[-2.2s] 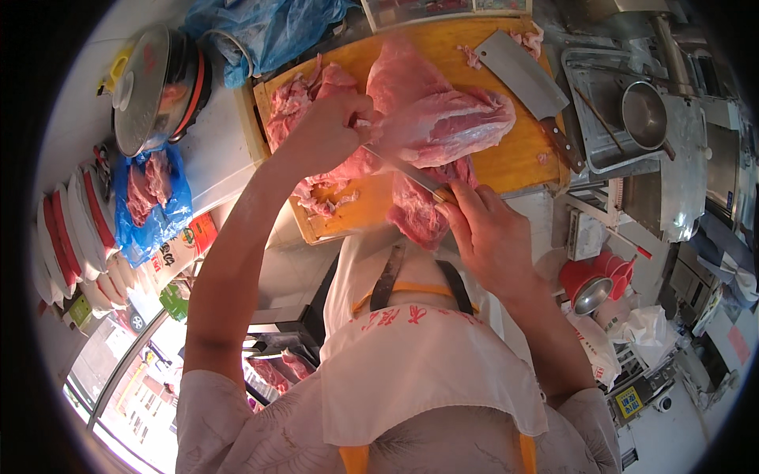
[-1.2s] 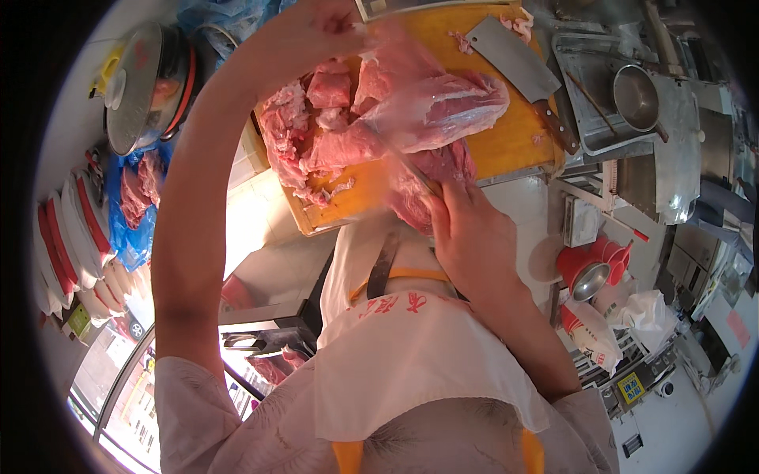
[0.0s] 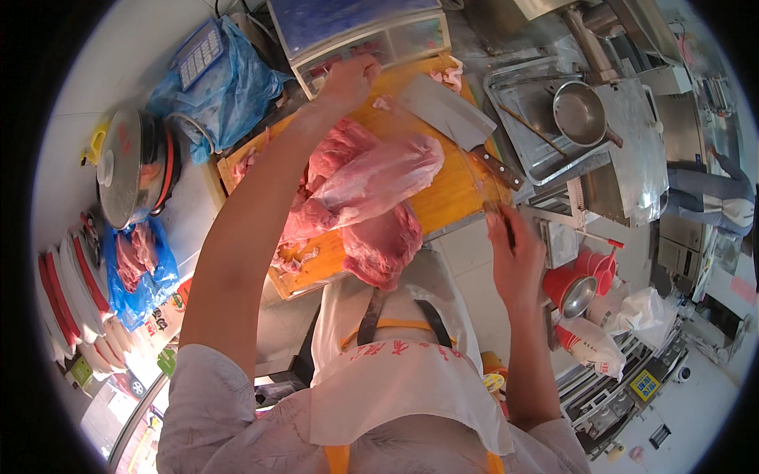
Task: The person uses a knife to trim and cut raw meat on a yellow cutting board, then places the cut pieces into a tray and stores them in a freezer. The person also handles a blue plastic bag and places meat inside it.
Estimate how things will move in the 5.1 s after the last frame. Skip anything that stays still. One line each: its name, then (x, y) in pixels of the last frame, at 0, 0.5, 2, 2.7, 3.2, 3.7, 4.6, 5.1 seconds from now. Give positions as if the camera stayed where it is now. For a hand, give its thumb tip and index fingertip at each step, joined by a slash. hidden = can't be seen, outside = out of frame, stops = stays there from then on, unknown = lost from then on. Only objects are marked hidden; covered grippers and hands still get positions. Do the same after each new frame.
narrow boning knife: (484, 192) (448, 128) (486, 161) (486, 161) hidden hidden hidden hidden
long pork strip with a folded end: (368, 186) (366, 198) (372, 235) (358, 400) (335, 468) (332, 461) (321, 453) (321, 453)
left hand: (378, 73)/(371, 71) (291, 235)/(301, 253) (343, 338)/(328, 322) outside outside outside (354, 466)/(340, 465) (349, 464)/(344, 464)
right hand: (492, 217)/(497, 207) (464, 142)/(476, 128) (483, 231)/(468, 194) (380, 454)/(368, 436) outside (310, 466)/(303, 466) (328, 458)/(318, 460) (325, 457)/(320, 458)

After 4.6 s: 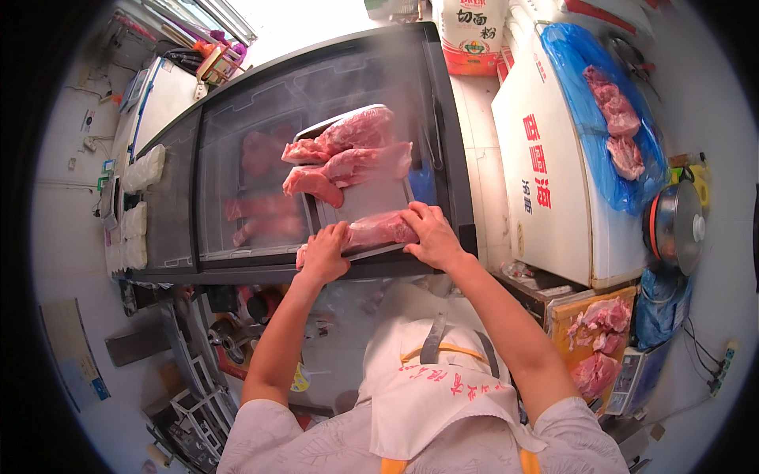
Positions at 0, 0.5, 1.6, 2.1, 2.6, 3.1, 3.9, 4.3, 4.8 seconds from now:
long pork strip with a folded end: (350, 167) (350, 167) (350, 167) (370, 141) (366, 153) (361, 156) (343, 184) (331, 197) (347, 182)
slender pork strip: (365, 233) (359, 230) (385, 173) (378, 172) (370, 186) (366, 188) (366, 207) (366, 208) (369, 217)
rectangular metal tray: (362, 190) (362, 190) (362, 190) (362, 169) (359, 172) (355, 175) (350, 189) stops
left hand: (344, 258)/(345, 226) (339, 240)/(339, 228) (375, 180)/(381, 167) (368, 188)/(363, 122) (358, 201)/(355, 154) (353, 203)/(346, 157) (352, 210)/(328, 211) (340, 231)/(326, 214) (325, 212)/(344, 190)
right hand: (409, 238)/(405, 212) (400, 224)/(395, 210) (437, 156)/(437, 153) (438, 196)/(438, 170) (420, 203)/(424, 179) (411, 208)/(412, 189) (350, 185)/(365, 172) (334, 207)/(368, 184) (343, 219)/(353, 216)

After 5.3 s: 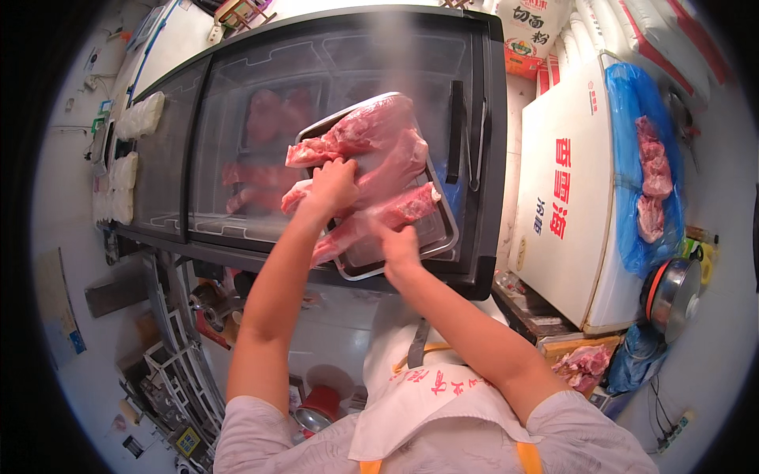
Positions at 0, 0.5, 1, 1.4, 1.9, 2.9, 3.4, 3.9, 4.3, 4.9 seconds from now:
long pork strip with a folded end: (368, 184) (354, 196) (354, 196) (368, 211) (347, 229) (377, 219) (394, 196) outside outside outside
slender pork strip: (377, 222) (364, 228) (386, 245) (388, 248) (388, 248) (414, 266) (421, 258) (500, 91) (507, 14) outside
thick tapered pork strip: (356, 130) (356, 130) (356, 130) (356, 130) (356, 130) (379, 154) (411, 124) outside outside outside
rectangular metal tray: (375, 190) (375, 190) (375, 190) (375, 190) (375, 190) (396, 214) (410, 198) (484, 43) outside outside
left hand: (345, 186)/(355, 172) (392, 222)/(392, 204) (401, 244)/(407, 216) (349, 238)/(328, 206) (300, 278)/(290, 274) (410, 295)/(390, 291) (418, 295)/(393, 287) (522, 69)/(498, 60) outside outside
right hand: (371, 220)/(381, 222) (412, 207)/(419, 203) (446, 214)/(454, 187) (417, 194)/(409, 173) (435, 191)/(442, 170) (428, 170)/(422, 159) (476, 158)/(456, 144) (549, 12)/(530, 11) outside outside

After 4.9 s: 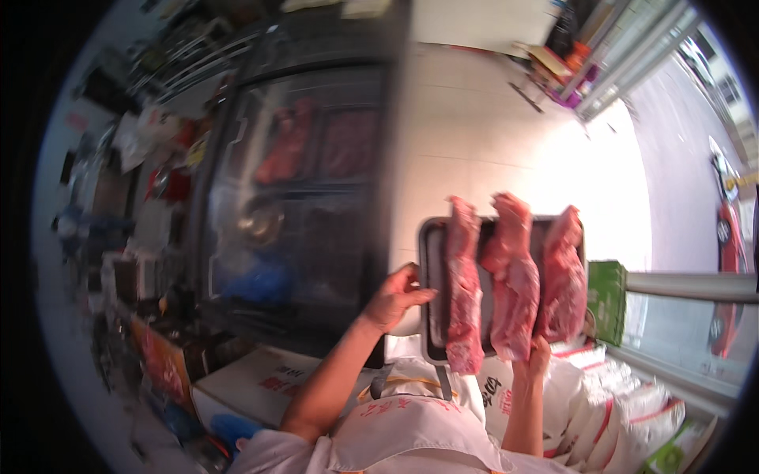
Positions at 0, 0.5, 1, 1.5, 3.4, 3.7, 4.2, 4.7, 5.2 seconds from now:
long pork strip with a folded end: (512, 276) (549, 165) (553, 19) outside outside outside outside outside (366, 14)
slender pork strip: (464, 287) (500, 188) (515, 26) outside outside outside outside outside (379, 13)
thick tapered pork strip: (563, 278) (589, 177) (582, 43) outside outside outside outside outside (353, 15)
rectangular metal tray: (503, 287) (530, 189) (542, 43) outside outside outside outside (375, 1) (371, 26)
sliding glass freezer lid: (326, 30) (326, 30) (326, 30) (326, 30) (370, 20) (361, 37) (345, 61) stops
left hand: (427, 295)/(424, 281) (473, 173)/(475, 167) (497, 12)/(497, 10) outside outside outside outside outside outside
right hand: (529, 340)/(526, 323) (582, 224)/(578, 211) (583, 56)/(581, 53) outside outside outside outside outside (379, 7)/(375, 7)

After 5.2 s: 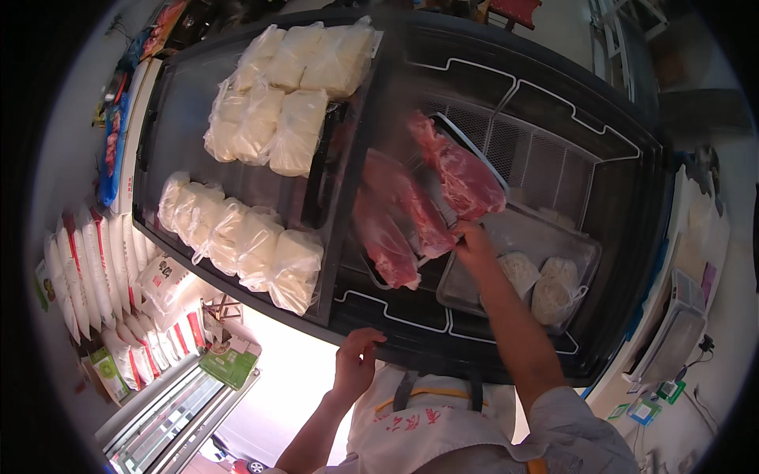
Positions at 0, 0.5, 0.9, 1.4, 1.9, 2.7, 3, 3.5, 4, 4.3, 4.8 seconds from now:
long pork strip with a folded end: (409, 204) (385, 193) (394, 185) (402, 198) (403, 196) (403, 196) (403, 196) (403, 196) (403, 196) (403, 196) hidden
slender pork strip: (379, 235) (359, 216) (368, 185) (372, 195) (369, 197) (369, 197) (369, 197) (369, 197) hidden hidden hidden
thick tapered pork strip: (459, 172) (430, 175) (441, 197) (444, 216) (433, 218) (438, 219) (464, 218) hidden hidden hidden hidden
rectangular metal tray: (420, 204) (402, 191) (408, 197) (409, 214) (404, 217) (404, 217) (404, 217) (404, 217) hidden hidden hidden
sliding glass freezer lid: (261, 172) (261, 172) (261, 172) (261, 172) (261, 172) (266, 157) (263, 145) (401, 173) (612, 260) (654, 289) (659, 341)
left hand: (368, 346)/(382, 337) (369, 315)/(381, 307) (370, 297)/(380, 289) (380, 285)/(390, 277) (370, 294)/(378, 282) (328, 178)/(324, 171) (332, 181)/(326, 184) (529, 253)/(513, 247) (662, 310)/(654, 302) (681, 321)/(676, 312) (688, 331)/(684, 324)
right hand: (454, 239)/(451, 231) (406, 230)/(401, 222) (401, 230)/(402, 227) (399, 247)/(400, 243) (417, 170)/(425, 170) (434, 169)/(433, 161) (503, 240)/(509, 220) (608, 357)/(618, 340) (638, 413)/(644, 402) (649, 424)/(645, 416) (647, 441)/(642, 439)

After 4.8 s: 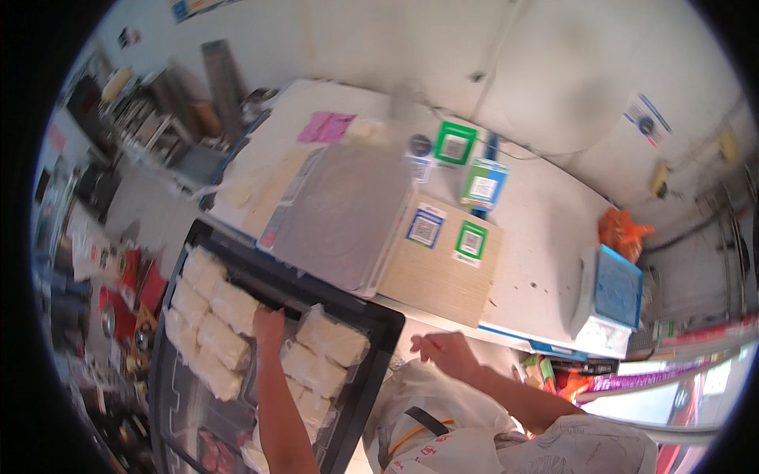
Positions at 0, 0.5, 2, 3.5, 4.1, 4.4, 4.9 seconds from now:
sliding glass freezer lid: (263, 379) (293, 388) stops
power plug with cord: (477, 77) (477, 77) (620, 110) hidden hidden hidden hidden
left hand: (281, 310)/(279, 315) (337, 420)/(326, 409) (478, 303)/(466, 300) outside outside outside outside
right hand: (422, 340)/(419, 347) (527, 116)/(525, 104) (636, 105)/(636, 109) (518, 332)/(513, 322) outside outside outside

